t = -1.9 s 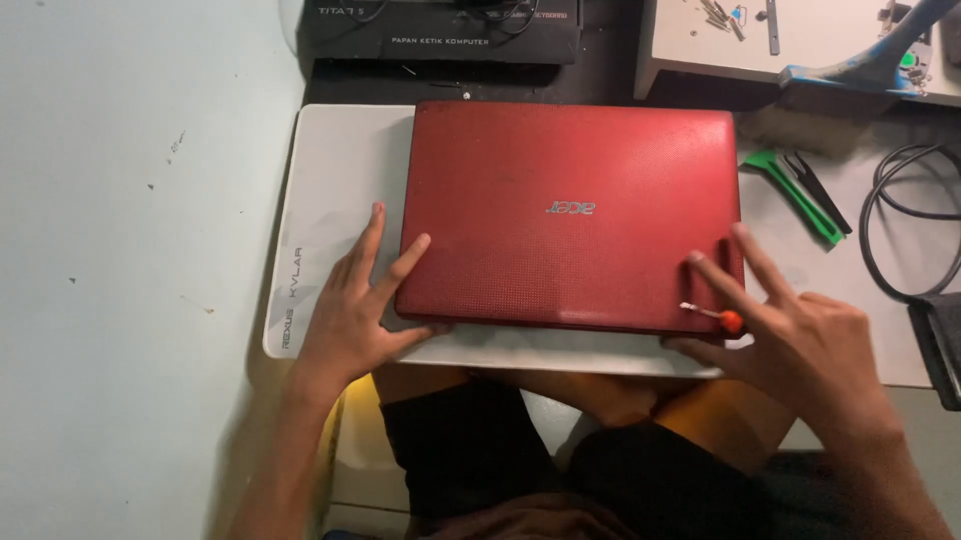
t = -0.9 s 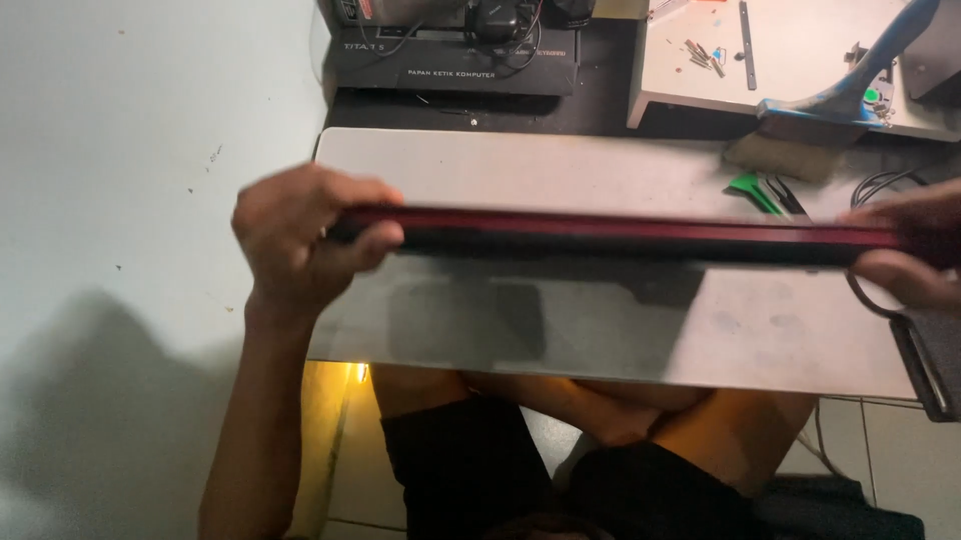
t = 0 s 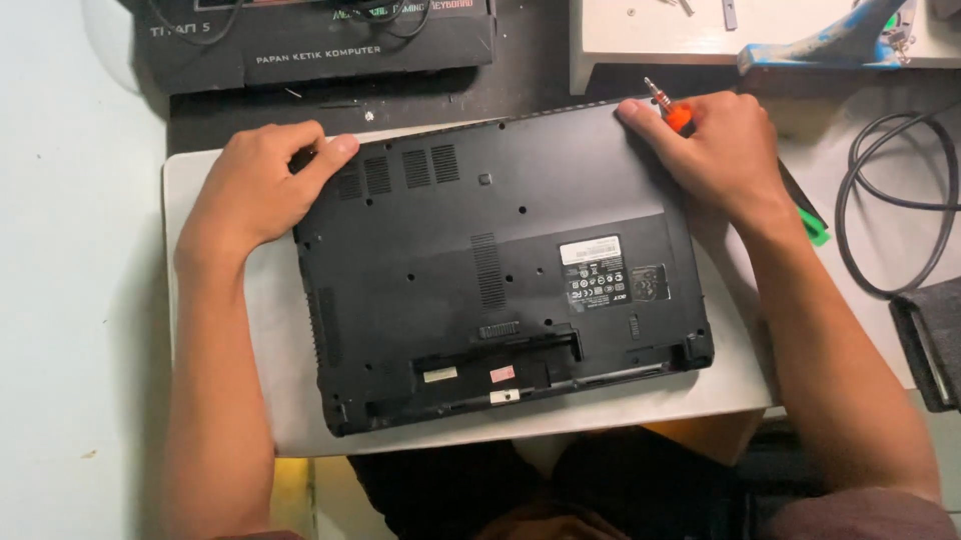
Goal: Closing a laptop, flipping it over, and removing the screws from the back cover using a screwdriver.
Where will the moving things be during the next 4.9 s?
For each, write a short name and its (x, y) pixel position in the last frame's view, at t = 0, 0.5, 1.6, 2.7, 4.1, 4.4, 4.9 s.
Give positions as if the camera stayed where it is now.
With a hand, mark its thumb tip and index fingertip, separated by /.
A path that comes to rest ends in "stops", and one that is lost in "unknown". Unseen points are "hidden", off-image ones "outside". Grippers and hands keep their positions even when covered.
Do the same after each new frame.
orange and black screwdriver: (677, 116) (665, 114) hidden (283, 148) (251, 126) stops
left hand: (339, 140)/(308, 174) (312, 127)/(303, 166) (280, 141)/(293, 183) (210, 116)/(280, 153) (224, 97)/(285, 145) (224, 100)/(289, 135) (233, 107)/(283, 135)
right hand: (631, 106)/(673, 151) (619, 108)/(668, 136) (679, 75)/(672, 88) (295, 148)/(276, 139) (230, 136)/(243, 131) (260, 123)/(313, 140) (224, 135)/(241, 120)

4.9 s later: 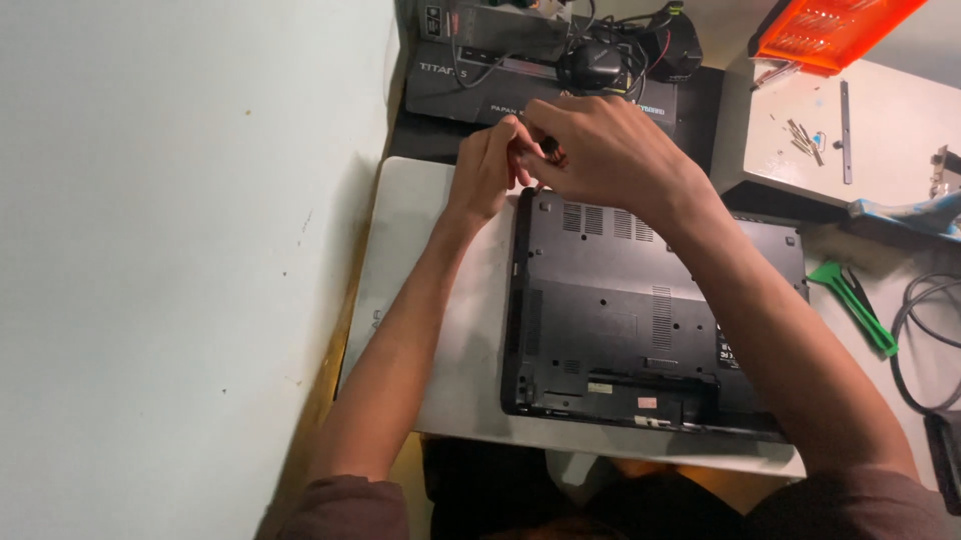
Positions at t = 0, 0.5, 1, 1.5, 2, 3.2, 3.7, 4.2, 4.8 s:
orange and black screwdriver: (553, 154) (544, 151) (536, 144) (529, 147) (540, 140) (542, 140) (546, 139) (538, 141) (547, 150)
right hand: (525, 151)/(547, 145) (520, 164)/(541, 149) (505, 128)/(561, 129) (534, 162)/(523, 136) (530, 148)/(542, 132) (524, 151)/(523, 118) (520, 139)/(519, 112) (528, 167)/(531, 142) (536, 179)/(541, 147)

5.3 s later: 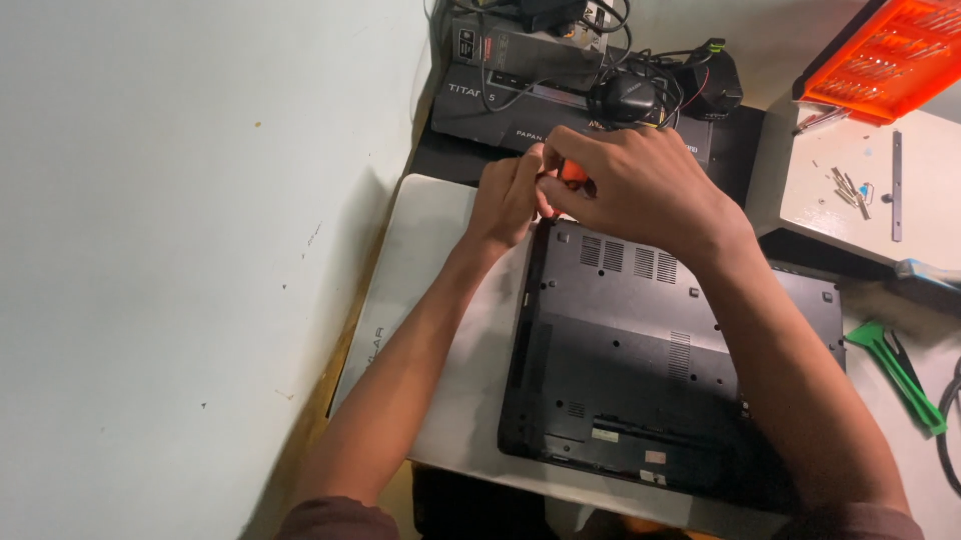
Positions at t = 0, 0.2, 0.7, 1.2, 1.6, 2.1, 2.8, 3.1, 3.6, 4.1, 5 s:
red Acer laptop with black underside: (676, 360) (676, 360) (676, 360) (676, 360) (676, 360) (676, 360) (676, 360) (689, 365) (717, 380) stops
orange and black screwdriver: (572, 175) (582, 162) (649, 144) (726, 212) (707, 216) (664, 193) (824, 214) (804, 228) (781, 229) (827, 229) (890, 279)
small black screw: hidden hidden (589, 183) hidden hidden hidden (515, 199) stops
left hand: (545, 146)/(558, 213) (541, 147)/(566, 196) (591, 198)/(591, 199) (512, 199)/(492, 215) (498, 197)/(481, 213) (552, 170)/(545, 183) (621, 241)/(627, 223) (624, 240)/(630, 221) (625, 236)/(632, 219) (625, 232)/(633, 219) (696, 282)/(675, 241)
right hand: (552, 193)/(575, 171) (569, 187)/(585, 162) (657, 152)/(658, 119) (736, 199)/(739, 189) (710, 208)/(717, 198) (629, 182)/(694, 191) (830, 196)/(831, 180) (803, 215)/(815, 204) (764, 212)/(797, 226) (815, 240)/(829, 217) (910, 305)/(902, 293)

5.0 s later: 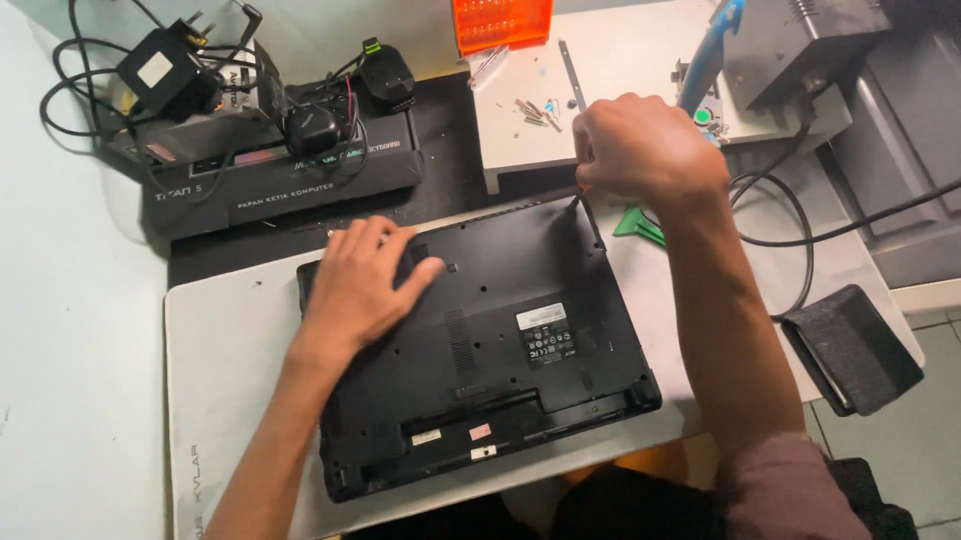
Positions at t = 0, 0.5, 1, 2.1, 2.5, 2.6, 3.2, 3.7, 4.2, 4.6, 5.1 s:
orange and black screwdriver: (583, 168) hidden hidden (591, 189) (589, 189) (593, 183) (580, 179) (588, 189) (590, 185) (594, 197) (595, 187)
left hand: (435, 262)/(410, 235) (603, 255)/(561, 207) (587, 244)/(561, 228) (568, 250)/(573, 219) stops
right hand: (606, 180)/(600, 172) (598, 179)/(616, 169) (587, 209)/(591, 204) (591, 188)/(601, 175) (581, 208)/(588, 178) (571, 192)/(609, 171) (562, 198)/(605, 170) (582, 216)/(582, 181) (568, 207)/(592, 181) (574, 208)/(587, 168) (580, 206)/(580, 166)

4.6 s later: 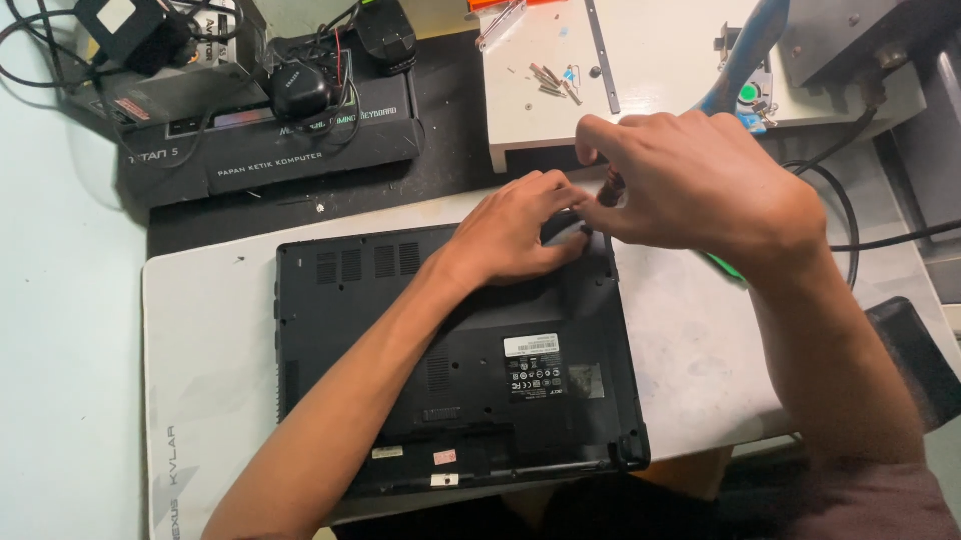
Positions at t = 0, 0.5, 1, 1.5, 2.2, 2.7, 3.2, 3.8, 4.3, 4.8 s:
orange and black screwdriver: (611, 187) (613, 176) (593, 169) (603, 164) (603, 173) (616, 172) (602, 167) (599, 145) (614, 107) (639, 135)
left hand: (577, 244)/(586, 204) (576, 243)/(590, 207) (577, 241)/(586, 209) (576, 243)/(582, 206) (576, 242)/(585, 206) (575, 243)/(583, 205) (575, 240)/(585, 205) (598, 225)/(588, 189) (402, 170)/(383, 168) (201, 298)/(173, 279)
right hand: (586, 200)/(606, 152) (593, 198)/(597, 150) (577, 204)/(609, 159) (582, 195)/(620, 167) (596, 203)/(600, 157) (590, 200)/(607, 150) (573, 202)/(622, 168) (606, 175)/(621, 148) (635, 126)/(642, 105) (651, 163)/(635, 137)

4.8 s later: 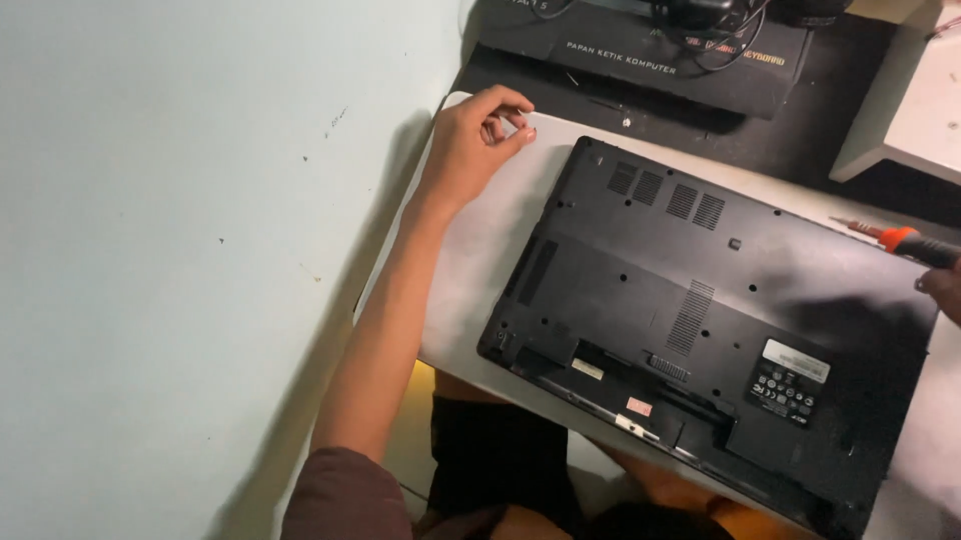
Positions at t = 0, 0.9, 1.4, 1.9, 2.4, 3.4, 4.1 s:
red Acer laptop with black underside: (710, 330) (728, 330) (747, 330) (741, 336) stops
orange and black screwdriver: (923, 247) (943, 208) outside (896, 312) (844, 295) (864, 296) (816, 339)
left hand: (528, 141)/(530, 113) (608, 198)/(650, 162) (675, 202)/(685, 175) (741, 198)/(715, 198) (741, 194)/(724, 198) stops
right hand: (916, 280)/(915, 246) (908, 220)/(946, 192) outside (881, 321)/(887, 301) (833, 292)/(913, 335) (860, 303)/(866, 283) (812, 333)/(815, 321)

